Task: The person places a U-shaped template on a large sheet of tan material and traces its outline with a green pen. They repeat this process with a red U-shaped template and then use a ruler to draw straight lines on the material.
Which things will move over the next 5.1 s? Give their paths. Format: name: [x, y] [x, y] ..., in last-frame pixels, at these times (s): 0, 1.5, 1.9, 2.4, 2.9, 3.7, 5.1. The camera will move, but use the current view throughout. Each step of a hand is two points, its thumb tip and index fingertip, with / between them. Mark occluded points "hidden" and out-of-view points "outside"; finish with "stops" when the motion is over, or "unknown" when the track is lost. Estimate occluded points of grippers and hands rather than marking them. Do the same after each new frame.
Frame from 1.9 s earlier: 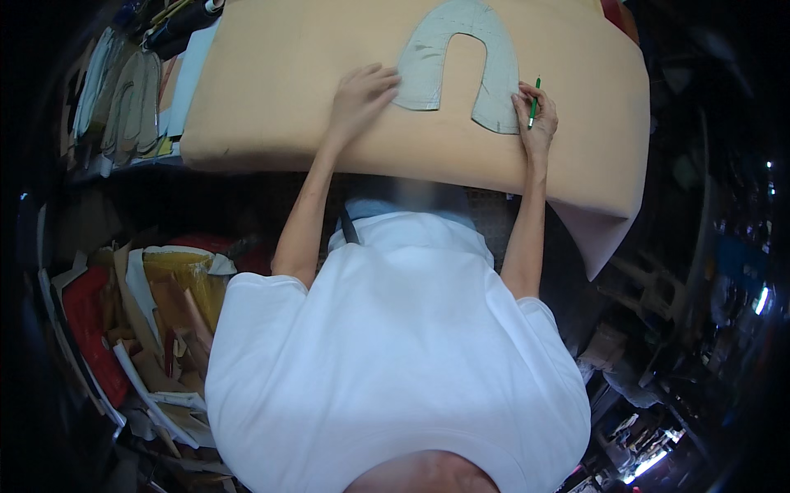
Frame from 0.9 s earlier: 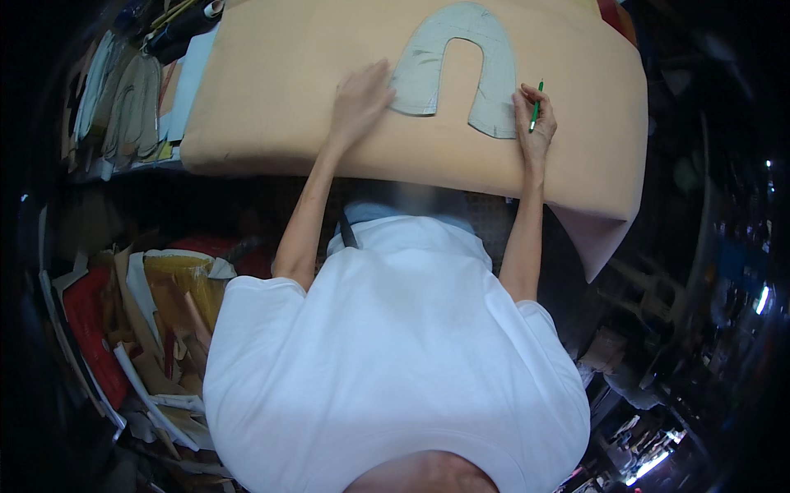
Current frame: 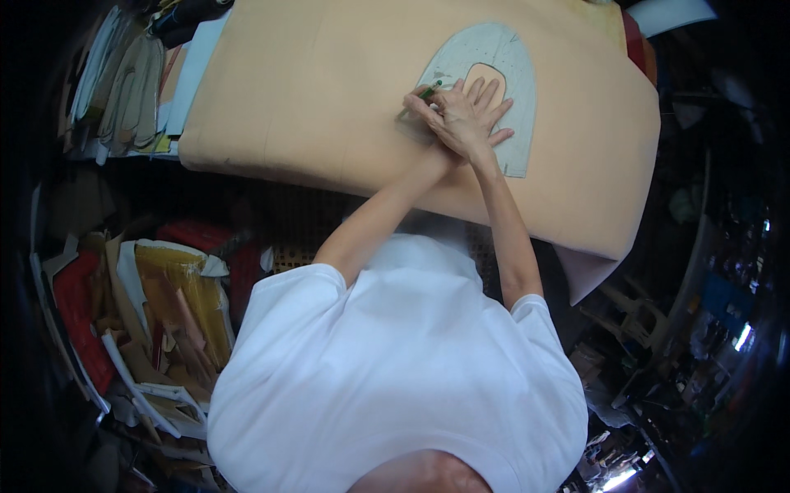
U-shaped template, grey on one side and red on the other: [488, 47] [489, 48] [483, 47] [485, 45] [485, 46] [490, 50] [629, 143]
green pen: [427, 94] [546, 157] [541, 152] [441, 122] [477, 89] [514, 151] [611, 209]
left hand: [502, 128]/[503, 93] [481, 108]/[491, 75] [413, 109]/[449, 70] [415, 105]/[451, 67] [412, 110]/[450, 68] [424, 107]/[449, 64] [558, 84]/[587, 88]
right hand: [419, 95]/[443, 96] [549, 154]/[538, 143] [538, 144]/[527, 139] [426, 120]/[431, 122] [463, 87]/[469, 93] [506, 143]/[499, 151] [621, 193]/[610, 173]

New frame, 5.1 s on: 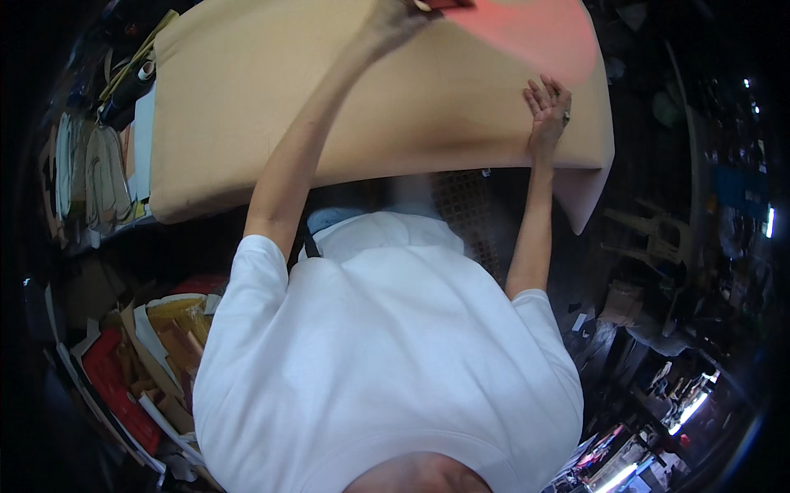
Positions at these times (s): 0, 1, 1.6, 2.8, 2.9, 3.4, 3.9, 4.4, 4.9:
U-shaped template, grey on one side and red on the other: [537, 31] [494, 98] [492, 99] [492, 102] [491, 102] [502, 100] [512, 97] [474, 88] [491, 93]
green pen: [567, 116] [551, 87] [550, 87] [553, 87] [553, 88] [544, 80] [458, 33] outside [493, 22]
left hand: [434, 10]/outside [413, 44]/[428, 17] [411, 45]/[424, 18] [412, 46]/[423, 22] [414, 45]/[424, 25] [489, 127]/[496, 105] stops
right hand: [568, 93]/[550, 80] [534, 78]/[540, 73] [532, 79]/[539, 73] [529, 79]/[541, 72] [531, 79]/[544, 71] [531, 68]/[529, 62] [442, 32]/[442, 41] outside/[456, 0] [477, 20]/[482, 27]

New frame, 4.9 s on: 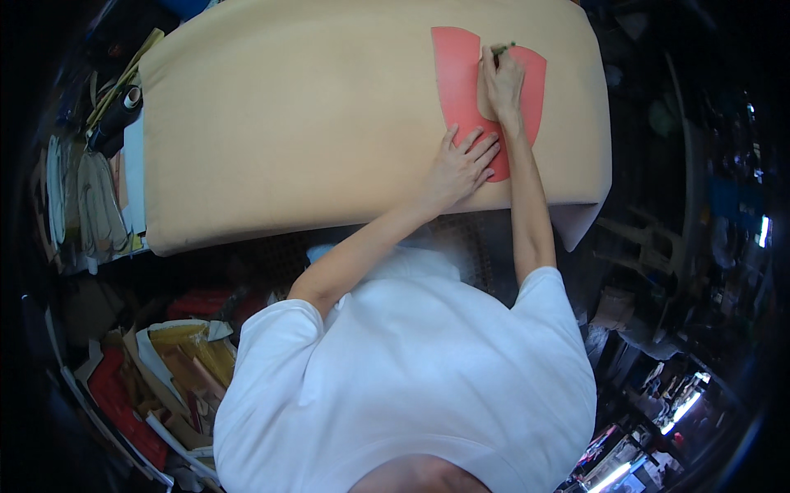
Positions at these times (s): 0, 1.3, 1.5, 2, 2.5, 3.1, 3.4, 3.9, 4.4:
U-shaped template, grey on one side and red on the other: [494, 131] [502, 139] [503, 138] [503, 138] [499, 139] [499, 149] [501, 148] [491, 147] [506, 141]
green pen: [500, 51] [567, 57] [568, 58] [525, 164] [513, 159] [470, 85] [461, 68] [467, 38] [552, 129]
left hand: [491, 171]/[496, 143] [489, 172]/[494, 144] [489, 170]/[494, 142] [488, 169]/[494, 143] [451, 98]/[454, 90] [452, 57]/[460, 53] [444, 46]/[458, 35] [420, 86]/[409, 54] [468, 96]/[454, 76]
right hand: [484, 48]/[488, 54] [555, 47]/[551, 57] [555, 51]/[553, 59] [515, 159]/[515, 164] [496, 159]/[497, 167] [450, 89]/[451, 101] [446, 71]/[448, 81] [449, 32]/[446, 26] [548, 114]/[550, 103]

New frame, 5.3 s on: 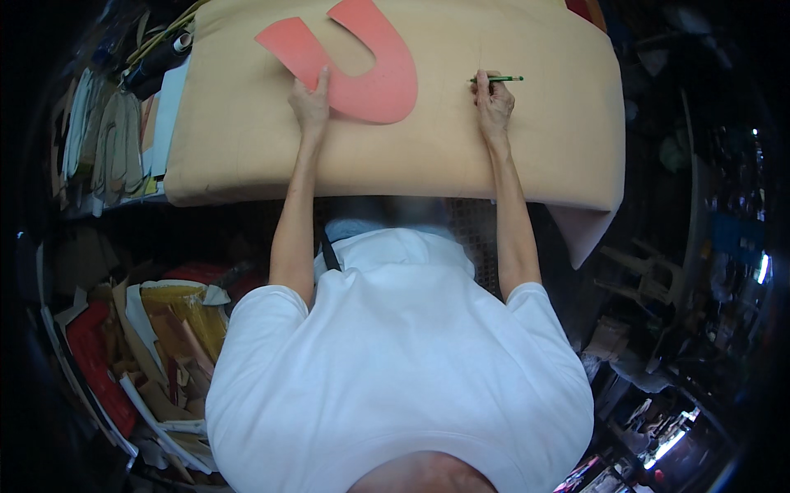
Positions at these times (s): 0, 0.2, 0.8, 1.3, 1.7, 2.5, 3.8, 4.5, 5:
U-shaped template, grey on one side and red on the other: [374, 92] [375, 92] [380, 89] [240, 147] [199, 124] [96, 157] [126, 111] stops
green pen: [496, 79] [508, 80] [511, 78] [473, 85] [346, 105] [282, 103] [306, 110] [320, 109] [547, 61]
long narrow pinkish-brown ruler strip: hidden hidden hidden hidden hidden hidden [157, 106] [167, 34] [227, 214]
left hand: [325, 67]/[315, 67] [327, 68]/[317, 67] [340, 64]/[331, 65] [236, 136]/[240, 119] [204, 177]/[190, 161] [111, 171]/[107, 169] [153, 112]/[148, 114] [132, 74]/[132, 77] [236, 210]/[257, 218]
right hand: [480, 72]/[474, 80] [489, 71]/[488, 78] [498, 71]/[494, 76] [462, 69]/[457, 68] [310, 109]/[325, 101] [256, 109]/[267, 98] [285, 118]/[297, 103] [297, 108]/[306, 94] [533, 54]/[540, 47]

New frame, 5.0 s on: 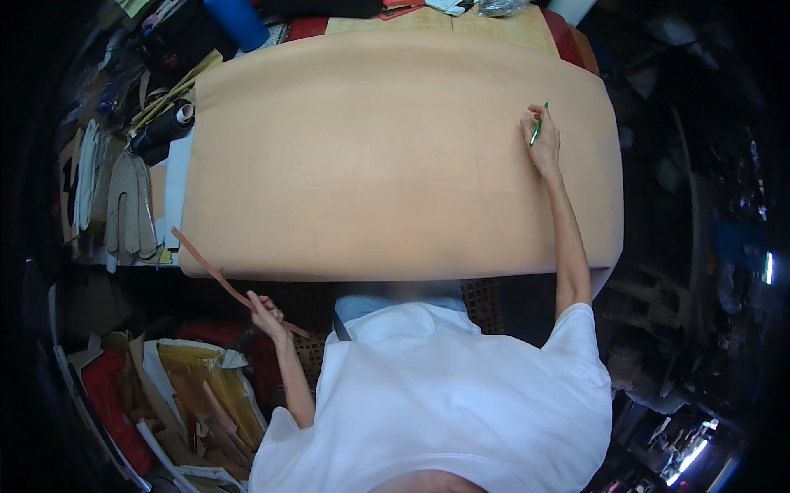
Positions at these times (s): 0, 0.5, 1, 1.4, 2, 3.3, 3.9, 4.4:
green pen: [538, 126] [532, 107] [546, 70] [544, 67] [596, 79] [530, 115] [494, 143] [494, 86]
large tan sheet of material: [401, 160] [401, 160] [401, 160] [402, 165] [416, 168] [434, 143] [422, 155] [402, 170]
long narrow pinkish-brown ruler strip: [237, 293] [263, 296] [319, 320] hidden hidden [269, 213] [201, 56] [232, 175]
left hand: [246, 291]/[266, 297] [263, 289]/[285, 286] [273, 296]/[294, 292] [276, 297]/[292, 292] [200, 287]/[211, 271] [268, 165]/[264, 162] [209, 12]/[200, 28] [266, 170]/[239, 165]
right hand: [523, 120]/[530, 111] [520, 106]/[528, 89] [537, 82]/[537, 51] [531, 82]/[539, 59] [569, 60]/[580, 63] [515, 113]/[528, 100] [465, 157]/[491, 122] [481, 94]/[492, 71]

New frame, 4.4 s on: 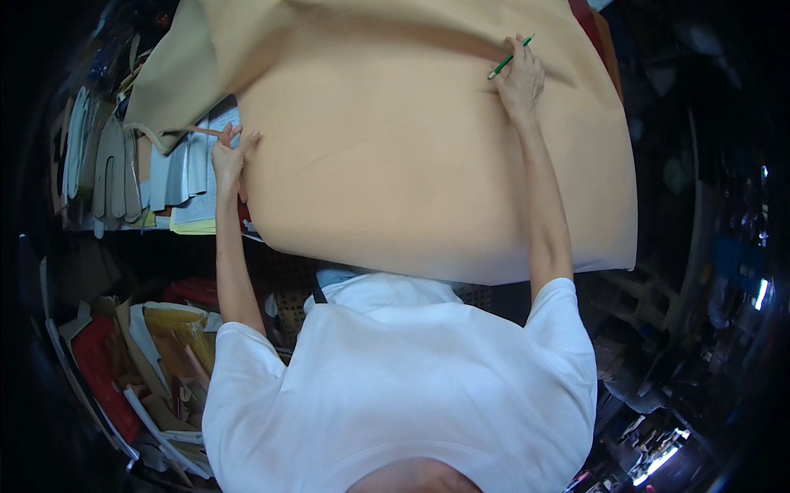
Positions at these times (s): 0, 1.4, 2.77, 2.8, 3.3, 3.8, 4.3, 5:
green pen: [510, 58] hidden [481, 199] [479, 199] [481, 202] [481, 202] [370, 165] [452, 162]
large tan sheet of material: [401, 136] [434, 115] [429, 125] stops
long narrow pinkish-brown ruler strip: [220, 134] hidden [366, 165] [371, 167] [363, 171] [369, 172] [349, 167] [357, 170]
left hand: [255, 129]/[228, 124] outside [353, 172]/[358, 149] [358, 175]/[366, 155] [367, 184]/[379, 170] [357, 177]/[365, 161] [282, 181]/[285, 167] [283, 181]/[284, 169]
right hand: [495, 64]/[509, 42] outside [460, 185]/[472, 171] [459, 185]/[471, 171] [463, 187]/[471, 179] [468, 188]/[476, 178] [350, 168]/[349, 162] [434, 154]/[429, 163]

